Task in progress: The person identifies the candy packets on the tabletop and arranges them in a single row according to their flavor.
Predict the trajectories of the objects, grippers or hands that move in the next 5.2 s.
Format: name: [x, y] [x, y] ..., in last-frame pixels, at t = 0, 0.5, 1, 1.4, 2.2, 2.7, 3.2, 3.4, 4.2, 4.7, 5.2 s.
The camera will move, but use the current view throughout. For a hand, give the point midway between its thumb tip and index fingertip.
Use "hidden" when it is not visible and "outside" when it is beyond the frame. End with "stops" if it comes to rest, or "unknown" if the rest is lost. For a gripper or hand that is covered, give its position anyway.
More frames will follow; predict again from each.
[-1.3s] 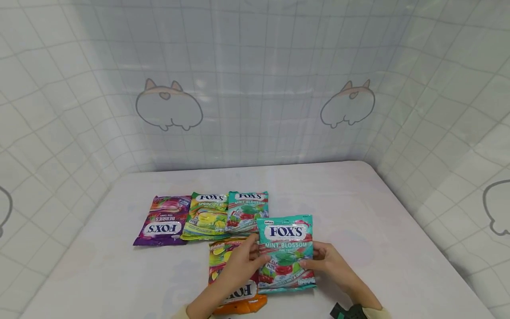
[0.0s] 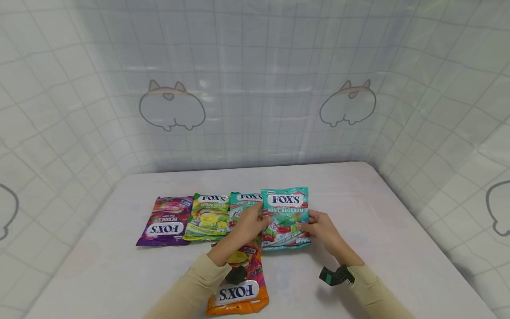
left hand: [262, 213] [265, 208] [264, 205] [268, 208] [267, 210] [267, 210] [240, 215] [222, 226] [202, 259] [209, 261] [215, 260]
right hand: [291, 220] [292, 210] [291, 210] [293, 205] [290, 207] [291, 207] [291, 211] [293, 215] [277, 237] [255, 271] [252, 269]

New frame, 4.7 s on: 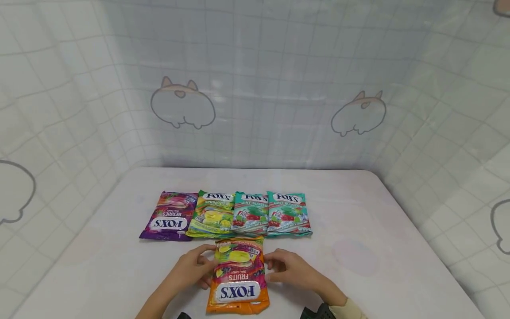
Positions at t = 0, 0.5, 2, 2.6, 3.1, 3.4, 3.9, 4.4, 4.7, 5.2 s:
orange Fox's Fruits candy packet: [238, 274] [241, 273] [250, 272] [274, 260] [292, 254] [300, 246] [314, 236] [320, 219] stops
left hand: [211, 259] [216, 258] [226, 259] [251, 249] [268, 240] [278, 232] [293, 221] [300, 207] stops
right hand: [257, 272] [253, 269] [256, 266] [281, 253] [299, 247] [309, 241] [324, 231] [332, 216] [334, 212] [330, 211]

